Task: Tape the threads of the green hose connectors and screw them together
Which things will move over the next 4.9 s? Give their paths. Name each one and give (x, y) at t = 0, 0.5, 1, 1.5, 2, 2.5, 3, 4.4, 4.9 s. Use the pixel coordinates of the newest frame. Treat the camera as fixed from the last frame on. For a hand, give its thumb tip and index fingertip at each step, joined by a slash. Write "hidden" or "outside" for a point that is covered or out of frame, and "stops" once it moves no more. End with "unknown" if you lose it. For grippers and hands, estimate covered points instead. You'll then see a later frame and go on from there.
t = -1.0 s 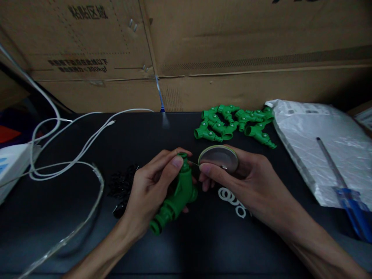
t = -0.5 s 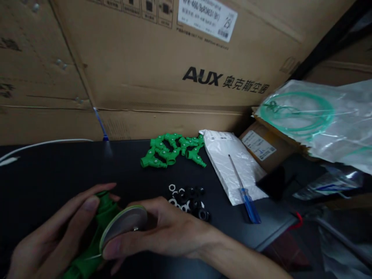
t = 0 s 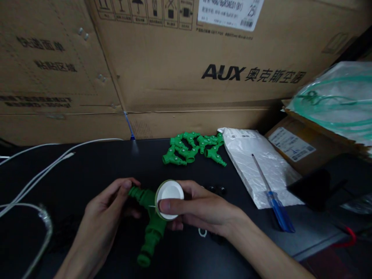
green Y-shaped hose connector: (152, 217) (184, 165) (184, 162) (166, 182) (162, 170) (131, 174) (137, 182) (156, 214) (152, 216)
round flat tape spool: (169, 199) (199, 160) (202, 159) (184, 185) (180, 176) (192, 168) (185, 178) (180, 178) (177, 175)
left hand: (142, 177)/(140, 186) (174, 213)/(176, 210) (165, 174)/(169, 171) (165, 177)/(162, 158) (160, 176)/(164, 167) (121, 159)/(133, 155) (138, 161)/(145, 159) (161, 182)/(161, 185) (158, 187)/(160, 188)
right hand: (161, 217)/(160, 203) (191, 162)/(194, 158) (192, 160)/(195, 159) (173, 193)/(176, 189) (171, 180)/(169, 176) (175, 176)/(175, 172) (173, 186)/(180, 187) (162, 188)/(169, 191) (160, 187)/(169, 189)

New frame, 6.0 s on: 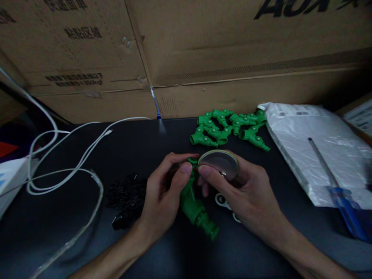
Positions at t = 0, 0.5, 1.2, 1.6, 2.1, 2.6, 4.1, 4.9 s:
green Y-shaped hose connector: (192, 203) (191, 206) (179, 188) (175, 175) (177, 177) (183, 193) (180, 187) (180, 187)
round flat tape spool: (219, 165) (216, 167) (212, 164) (206, 166) (198, 183) (204, 186) (299, 203) (299, 203)
left hand: (190, 163)/(197, 160) (192, 164)/(198, 160) (174, 147)/(178, 152) (173, 144)/(172, 155) (178, 143)/(179, 152) (177, 146)/(175, 151) (219, 207)/(225, 196) outside/(207, 270)
right hand: (196, 168)/(198, 173) (193, 168)/(197, 172) (195, 167)/(196, 175) (190, 171)/(185, 166) (182, 194)/(179, 193) (189, 196)/(189, 197) (334, 241)/(311, 204) outside

